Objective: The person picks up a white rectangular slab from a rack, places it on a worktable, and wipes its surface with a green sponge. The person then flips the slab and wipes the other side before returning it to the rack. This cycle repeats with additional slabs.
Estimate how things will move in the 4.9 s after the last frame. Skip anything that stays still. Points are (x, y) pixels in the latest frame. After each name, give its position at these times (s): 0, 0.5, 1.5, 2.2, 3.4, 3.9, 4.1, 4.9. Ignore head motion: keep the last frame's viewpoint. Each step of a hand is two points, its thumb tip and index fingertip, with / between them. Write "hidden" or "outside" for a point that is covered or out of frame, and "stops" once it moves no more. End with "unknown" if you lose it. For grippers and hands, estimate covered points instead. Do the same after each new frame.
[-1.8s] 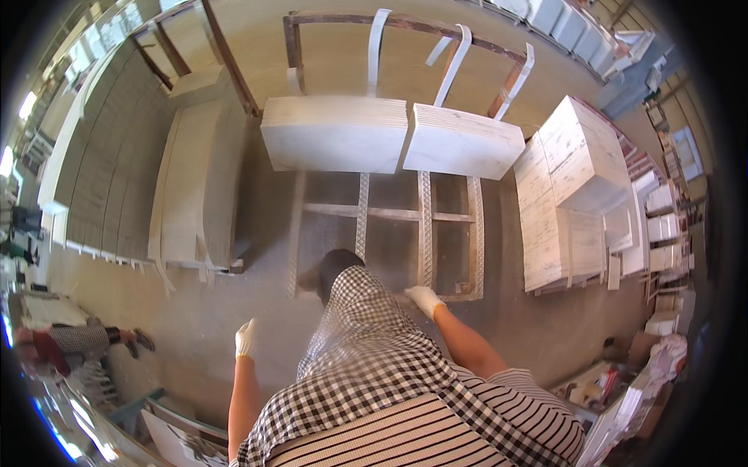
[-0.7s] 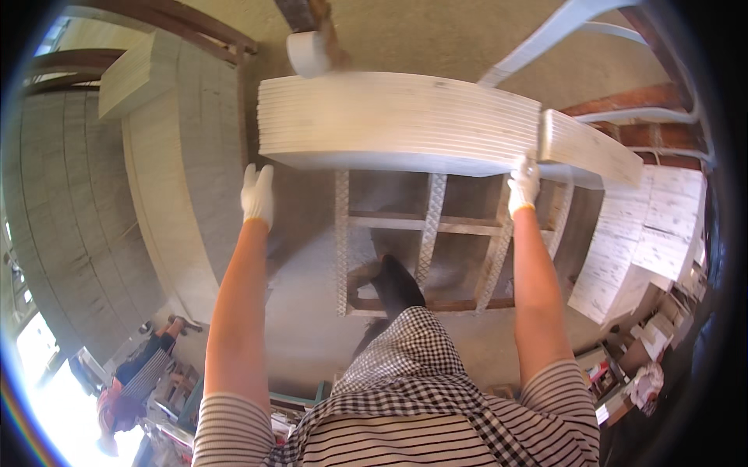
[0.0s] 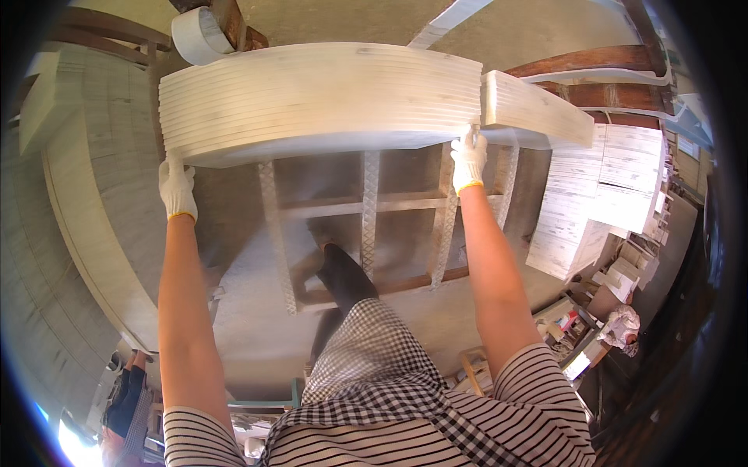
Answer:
white rectangular marble slab: (321, 142) (330, 158) (335, 267) (400, 414) (477, 416) (495, 405) (499, 404) (524, 393)
left hand: (172, 147)/(177, 155) (174, 179)/(179, 175) (181, 307)/(171, 286) (253, 407)/(239, 375) (516, 393)/(514, 375) (539, 373)/(537, 364) (543, 374)/(542, 365) (558, 362)/(556, 357)
right hand: (467, 126)/(465, 130) (471, 159)/(472, 151) (468, 240)/(466, 237) (496, 407)/(492, 385) (458, 436)/(448, 430) (456, 442)/(452, 439) (454, 443)/(450, 438) (498, 421)/(493, 418)

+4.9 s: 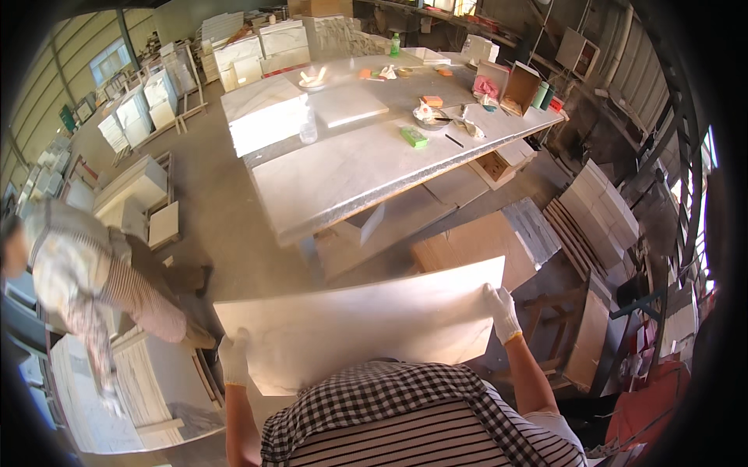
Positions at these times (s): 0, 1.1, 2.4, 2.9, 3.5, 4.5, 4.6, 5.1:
white rectangular marble slab: (365, 328) (341, 187) (332, 203) (336, 209) (343, 218) (317, 204) (314, 204) (307, 204)
green sponge: (414, 137) (414, 137) (414, 137) (414, 137) (414, 137) (244, 179) (237, 191) (233, 195)
left hand: (241, 327)/(244, 331) (234, 215)/(238, 234) (243, 220)/(251, 239) (243, 236)/(241, 243) (235, 231)/(246, 248) (252, 219)/(259, 237) stops
right hand: (488, 287)/(486, 298) (397, 143)/(401, 148) (258, 206)/(253, 193) (273, 195)/(265, 185) (409, 146)/(413, 135) (242, 181)/(239, 187) (234, 195)/(233, 201) (229, 197)/(227, 202)

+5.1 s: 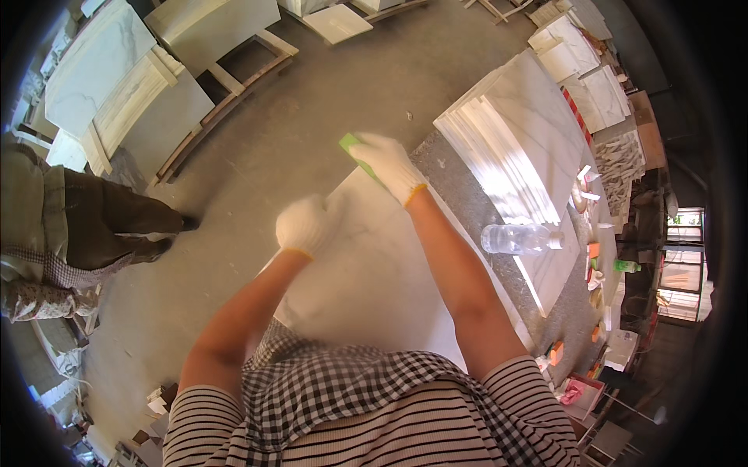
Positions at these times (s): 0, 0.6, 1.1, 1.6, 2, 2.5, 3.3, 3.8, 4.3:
white rectangular marble slab: (380, 280) (379, 279) (380, 279) (377, 279) (378, 278) (375, 277) (379, 278) (388, 300) (385, 291)
green sponge: (359, 153) (368, 161) (369, 163) (353, 148) (353, 148) (353, 132) (431, 195) stops
left hand: (336, 199)/(320, 218) (335, 201)/(319, 220) (338, 202)/(321, 223) (339, 200)/(321, 219) (339, 199)/(322, 217) (336, 198)/(320, 215) (337, 198)/(320, 217) (325, 194)/(306, 203) (324, 175)/(300, 191)
right hand: (355, 146)/(355, 135) (359, 149)/(356, 150) (366, 155)/(362, 147) (352, 145)/(356, 135) (353, 145)/(357, 133) (355, 122)/(356, 117) (375, 204)/(385, 183) (346, 213)/(369, 184) (467, 305)/(486, 292)

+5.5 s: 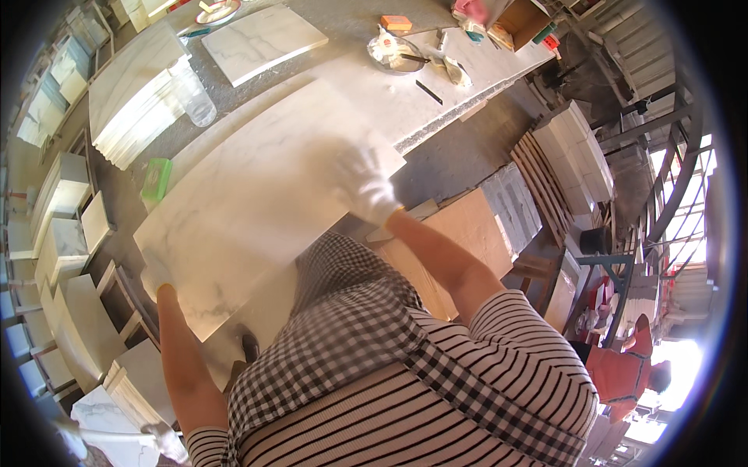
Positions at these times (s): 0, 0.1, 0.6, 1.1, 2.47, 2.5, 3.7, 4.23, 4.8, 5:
white rectangular marble slab: (267, 198) (267, 202) (268, 198) (239, 217) (255, 194) (254, 195) (252, 200) (255, 201) stops
left hand: (144, 249)/(156, 266) (145, 246)/(158, 262) (147, 248)/(142, 266) (324, 219)/(304, 200) (190, 305)/(170, 319) (189, 305)/(171, 319) (181, 304)/(163, 318) (177, 303)/(165, 317) (176, 300)/(167, 315) (176, 299)/(172, 315)
right hand: (336, 192)/(331, 164) (357, 171)/(355, 140) (413, 160)/(427, 143) (384, 155)/(383, 132) (349, 145)/(339, 116) (344, 141)/(335, 111) (370, 187)/(355, 159) (256, 192)/(243, 162) (311, 107)/(306, 89) (327, 107)/(323, 91)

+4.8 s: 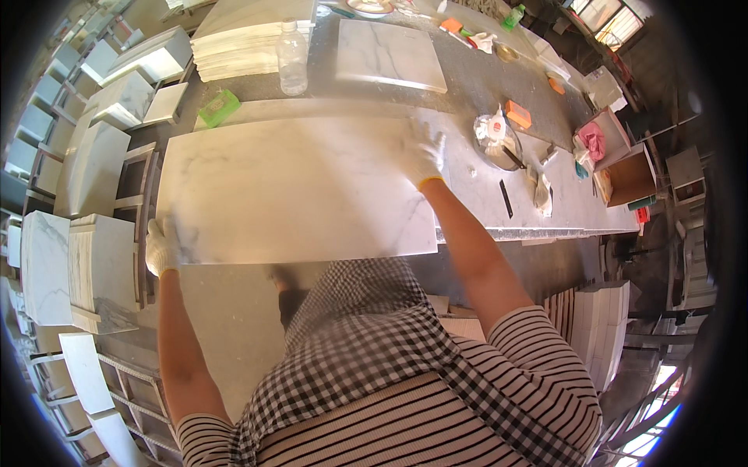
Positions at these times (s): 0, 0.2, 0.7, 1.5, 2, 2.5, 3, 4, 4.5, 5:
white rectangular marble slab: (294, 189) (293, 188) (292, 191) (301, 214) (309, 212) (294, 217) (282, 212) (280, 220) (280, 217) (275, 219)
green sponge: (219, 107) (219, 107) (219, 107) (219, 107) (219, 107) (219, 107) (219, 107) (219, 107) (226, 112) (192, 152)
left hand: (166, 215)/(152, 220) (167, 215)/(157, 223) (172, 219)/(163, 232) (348, 192)/(320, 158) (192, 172)/(166, 174) (172, 245)/(183, 264) (178, 248)/(192, 261) (185, 253)/(199, 266) stops
right hand: (393, 142)/(400, 124) (407, 152)/(413, 135) (385, 125)/(387, 107) (405, 144)/(406, 130) (408, 144)/(408, 132) (406, 141)/(409, 131) (342, 152)/(346, 125) (207, 183)/(205, 158) (243, 115)/(217, 95) (188, 152)/(188, 146)

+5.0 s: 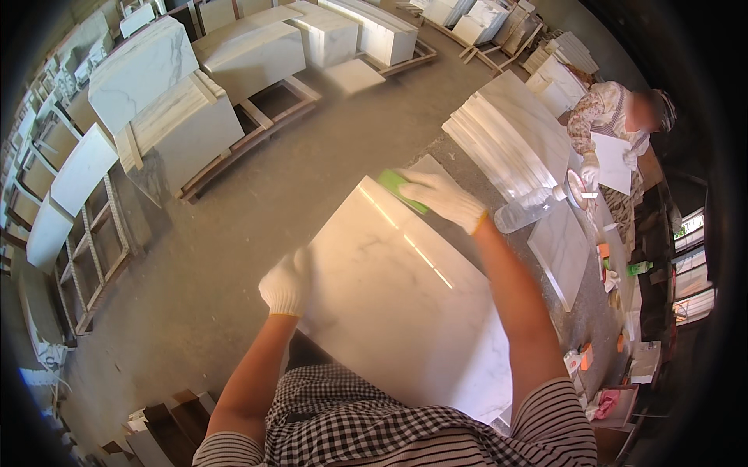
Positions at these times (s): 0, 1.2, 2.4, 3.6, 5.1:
white rectangular marble slab: (397, 301) (392, 294) (393, 306) (407, 315) (406, 311)
green sponge: (403, 190) (394, 183) (453, 235) (546, 331) (530, 317)
left hand: (302, 252)/(295, 266) (305, 248)/(297, 268) (303, 242)/(295, 261) (289, 226)/(274, 234) (288, 223)/(272, 230)
right hand: (403, 188)/(395, 172) (395, 187)/(394, 167) (449, 237)/(453, 217) (542, 323)/(538, 317) (533, 317)/(535, 310)

